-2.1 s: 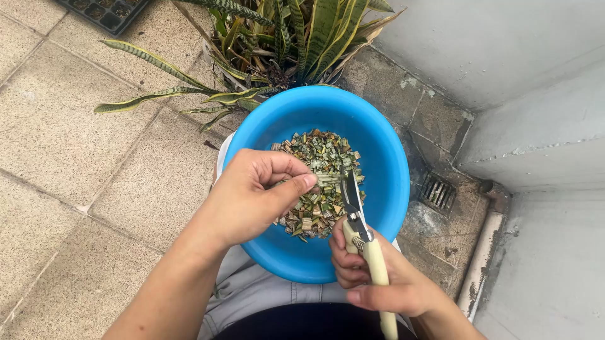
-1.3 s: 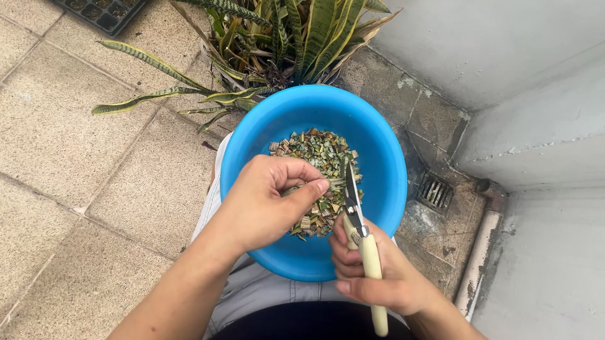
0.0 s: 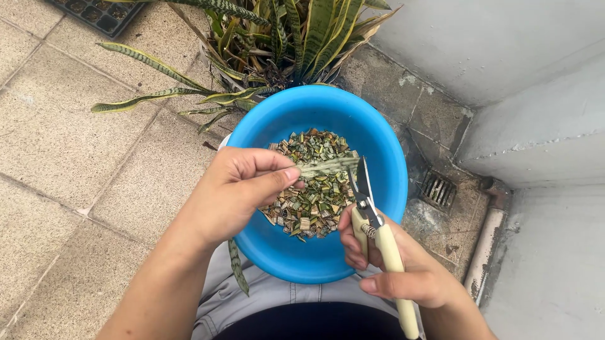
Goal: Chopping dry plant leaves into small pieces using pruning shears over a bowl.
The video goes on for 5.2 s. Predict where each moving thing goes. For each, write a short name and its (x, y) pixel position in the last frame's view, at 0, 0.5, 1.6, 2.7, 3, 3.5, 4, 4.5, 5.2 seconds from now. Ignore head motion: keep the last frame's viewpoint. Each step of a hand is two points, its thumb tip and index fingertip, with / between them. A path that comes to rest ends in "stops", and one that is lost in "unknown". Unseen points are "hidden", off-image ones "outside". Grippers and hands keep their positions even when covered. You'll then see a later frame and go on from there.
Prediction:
cream-handled pruning shears: (372, 225) (367, 225) (394, 200) (292, 204) (278, 193) (297, 200) (306, 204) stops
long mottled snake plant leaf: (301, 172) (304, 171) (299, 171) (363, 222) (422, 194) (475, 171) (442, 189) (388, 183) (449, 187)
left hand: (294, 173)/(302, 178) (297, 176)/(303, 185) (317, 194)/(321, 163) (273, 256)/(321, 177) (270, 234)/(314, 155) (298, 233)/(331, 200) (298, 227)/(319, 214) (306, 209)/(325, 235) (308, 213)/(326, 227)
right hand: (372, 291)/(340, 228) (357, 290)/(347, 239) (428, 231)/(342, 177) (382, 238)/(373, 248) (442, 211)/(427, 210) (480, 202)/(463, 210) (457, 212)/(443, 225) (359, 216)/(373, 230) (477, 207)/(459, 207)

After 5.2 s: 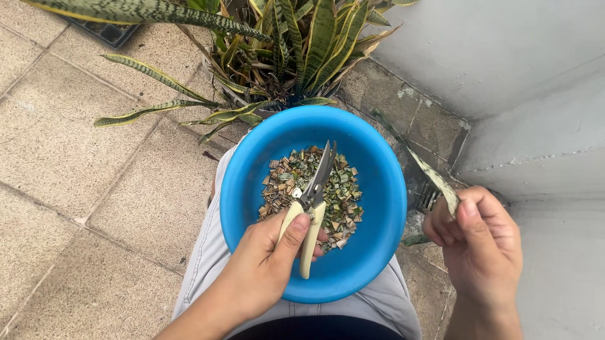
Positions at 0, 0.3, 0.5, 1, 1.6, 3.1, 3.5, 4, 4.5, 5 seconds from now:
cream-handled pruning shears: (305, 208) (306, 208) (305, 207) (305, 206) (303, 204) (318, 212) (323, 212) (323, 212) (314, 211) (314, 212)
long mottled snake plant leaf: (444, 189) (413, 193) (410, 196) (411, 193) (402, 201) (365, 174) (361, 177) stops
left hand: (304, 217)/(323, 231) (302, 213)/(304, 247) (304, 217)/(309, 234) (310, 217)/(301, 236) (306, 213)/(297, 235) (322, 229)/(313, 239) (330, 235)/(320, 233) (329, 228)/(314, 237) (294, 239)/(311, 209) (290, 242)/(301, 210)
right hand: (472, 208)/(454, 208) (438, 209)/(440, 202) (428, 211)/(440, 205) (435, 208)/(446, 203) (420, 211)/(431, 205) (369, 181)/(369, 205) (365, 182)/(361, 201) (370, 182)/(365, 204) (365, 186)/(365, 209) (366, 187)/(365, 209)

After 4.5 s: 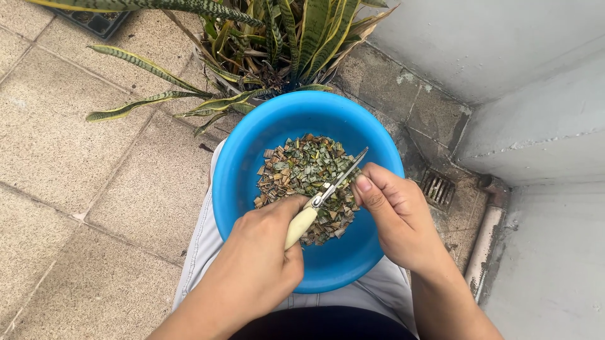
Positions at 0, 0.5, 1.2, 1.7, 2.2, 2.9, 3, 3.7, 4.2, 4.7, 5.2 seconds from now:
long mottled snake plant leaf: (357, 174) (357, 173) (358, 170) (357, 176) (357, 176) (360, 174) (359, 172) (365, 169) (374, 170) (388, 158) (364, 159)
left hand: (289, 238)/(307, 206) (286, 241)/(297, 208) (287, 240)/(297, 205) (287, 244)/(291, 203) (289, 242)/(293, 219) (289, 244)/(287, 215) (292, 244)/(290, 212) (332, 234)/(294, 214) (322, 244)/(292, 189) (323, 245)/(294, 195) (339, 238)/(299, 205)
right hand: (363, 182)/(362, 206) (363, 183)/(362, 205) (367, 182)/(362, 202) (365, 185)/(354, 196) (364, 180)/(350, 189) (368, 183)/(357, 193) (368, 182)/(355, 187) (375, 178)/(362, 187) (384, 177)/(373, 172) (383, 178)/(390, 158) (376, 183)/(381, 177)

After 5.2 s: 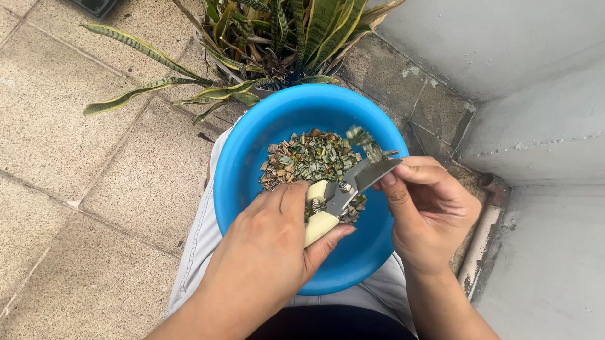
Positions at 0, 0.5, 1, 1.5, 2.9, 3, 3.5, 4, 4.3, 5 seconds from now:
cream-handled pruning shears: (323, 204) (325, 207) (325, 206) (326, 210) (331, 199) (325, 195) (340, 211) (397, 204) (379, 220) (399, 217)
long mottled snake plant leaf: (375, 153) (383, 178) (366, 155) (367, 176) (385, 151) (385, 150) (367, 123) (380, 123) (361, 134) (360, 154)
left hand: (348, 234)/(307, 198) (348, 230)/(310, 210) (349, 231)/(319, 212) (347, 233)/(312, 213) (337, 212)/(343, 244) (327, 205)/(339, 242) (372, 224)/(355, 191) (337, 163)/(326, 178) (335, 118)/(354, 125) (348, 152)/(342, 160)
right hand: (387, 178)/(393, 173) (388, 178)/(395, 171) (387, 176)/(399, 165) (386, 178)/(394, 170) (392, 207)/(430, 192) (396, 204)/(405, 208) (303, 262)/(328, 188) (375, 273)/(350, 210) (375, 294)/(348, 251) (417, 300)/(351, 239)

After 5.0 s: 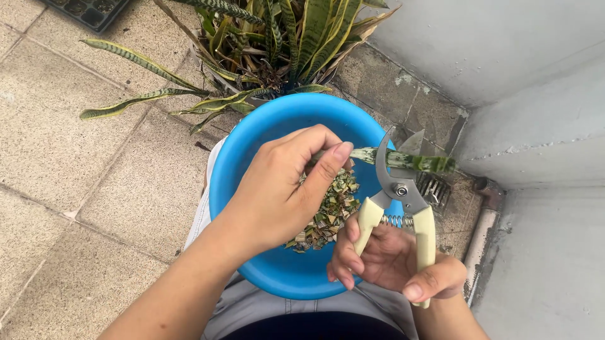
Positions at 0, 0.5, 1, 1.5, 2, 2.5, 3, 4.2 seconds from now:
cream-handled pruning shears: (398, 214) (393, 208) (374, 215) (364, 221) (371, 210) (366, 224) (371, 220) (366, 226)
long mottled snake plant leaf: (357, 154) (328, 143) (340, 164) (292, 164) (297, 185) (288, 182) (314, 178) (299, 204)
left hand: (346, 153)/(340, 160) (322, 148)/(315, 158) (341, 168)/(338, 175) (278, 164)/(284, 175) (286, 183)/(289, 194) (275, 180)/(280, 188) (309, 182)/(316, 204) (333, 182)/(326, 196)
right hand: (417, 295)/(352, 237) (388, 281)/(364, 233) (370, 296)/(340, 231) (369, 305)/(331, 242) (369, 295)/(337, 234) (367, 299)/(343, 251) (377, 300)/(347, 247) (373, 308)/(342, 252)

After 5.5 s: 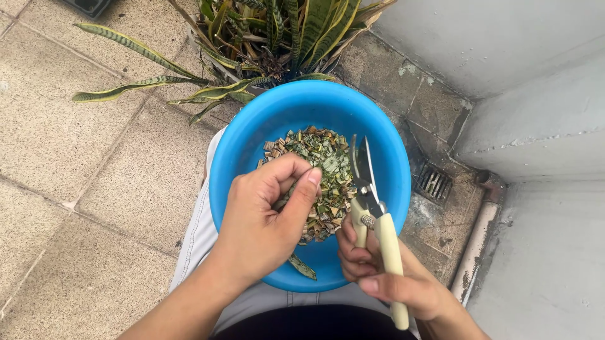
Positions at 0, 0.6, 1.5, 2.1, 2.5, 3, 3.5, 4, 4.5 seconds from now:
cream-handled pruning shears: (372, 216) (360, 219) (361, 223) (366, 227) (374, 217) (416, 221) (414, 211) (379, 226) (379, 217)
long mottled snake plant leaf: (285, 196) (299, 198) (303, 199) (305, 200) (299, 199) (341, 197) (319, 180) (323, 178) (314, 174)
left hand: (317, 177)/(314, 197) (328, 180)/(322, 195) (330, 183)/(329, 191) (332, 190)/(329, 197) (328, 185)/(327, 193) (338, 202)/(338, 198) (320, 184)/(326, 182) (321, 184)/(332, 189) (313, 178)/(324, 183)
right hand: (372, 290)/(351, 243) (363, 297)/(344, 245) (349, 284)/(354, 251) (385, 299)/(351, 248) (351, 268)/(359, 244) (429, 300)/(348, 201) (419, 291)/(373, 220) (390, 299)/(350, 236) (362, 271)/(366, 239)

